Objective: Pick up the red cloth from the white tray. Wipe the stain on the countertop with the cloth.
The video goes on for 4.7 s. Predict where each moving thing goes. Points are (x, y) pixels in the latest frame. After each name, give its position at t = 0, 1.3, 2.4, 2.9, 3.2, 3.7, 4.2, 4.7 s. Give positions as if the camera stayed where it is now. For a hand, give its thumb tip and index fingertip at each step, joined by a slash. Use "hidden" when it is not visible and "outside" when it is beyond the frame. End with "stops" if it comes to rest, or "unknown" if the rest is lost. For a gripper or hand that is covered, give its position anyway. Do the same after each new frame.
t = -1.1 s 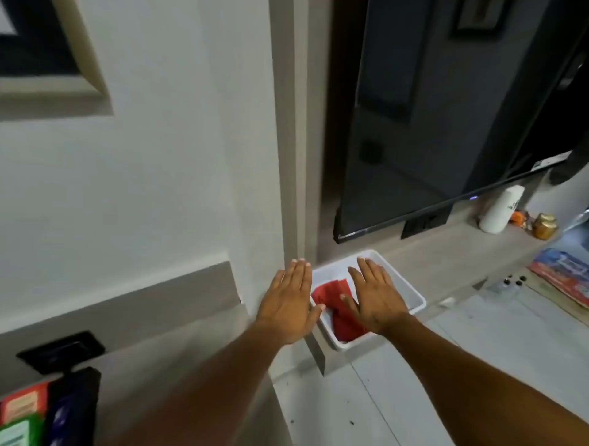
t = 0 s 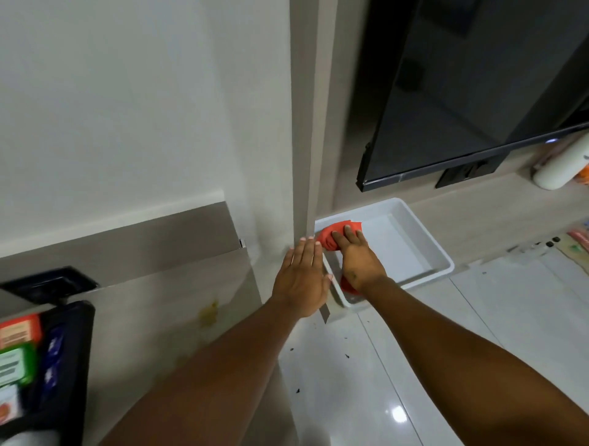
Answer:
red cloth: (342, 246) outside (233, 343) (220, 335) (196, 307) (206, 328) (189, 390) (175, 375)
left hand: (328, 273)/(318, 242) outside/(125, 439) outside/(126, 437) outside/(128, 435) outside/(126, 437) outside/(126, 435) outside outside
right hand: (335, 271)/(336, 228) (216, 443)/(234, 396) (217, 339)/(220, 314) (205, 341)/(199, 320) (178, 311)/(175, 292) (188, 333)/(185, 315) (171, 414)/(162, 398) (157, 393)/(151, 376)

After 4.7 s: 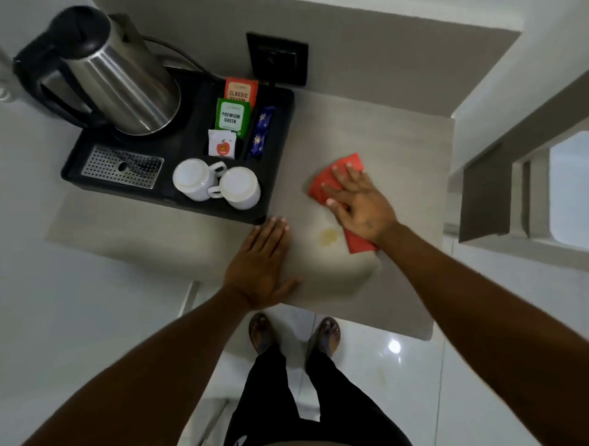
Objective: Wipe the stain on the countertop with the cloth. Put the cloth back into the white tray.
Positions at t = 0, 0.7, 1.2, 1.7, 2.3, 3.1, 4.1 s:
red cloth: (343, 199) (326, 229) (400, 262) (372, 279) (351, 149) (451, 249) (569, 190)
left hand: (299, 274)/(285, 227) (286, 289)/(282, 231) (273, 278)/(277, 236) (280, 272)/(282, 231) (288, 270)/(287, 225) (356, 255)/(351, 209) (565, 207)/(535, 168)
right hand: (332, 202)/(327, 187) (310, 224)/(315, 203) (389, 245)/(398, 232) (360, 267)/(371, 249) (338, 140)/(348, 125) (458, 237)/(461, 218) (558, 176)/(569, 164)

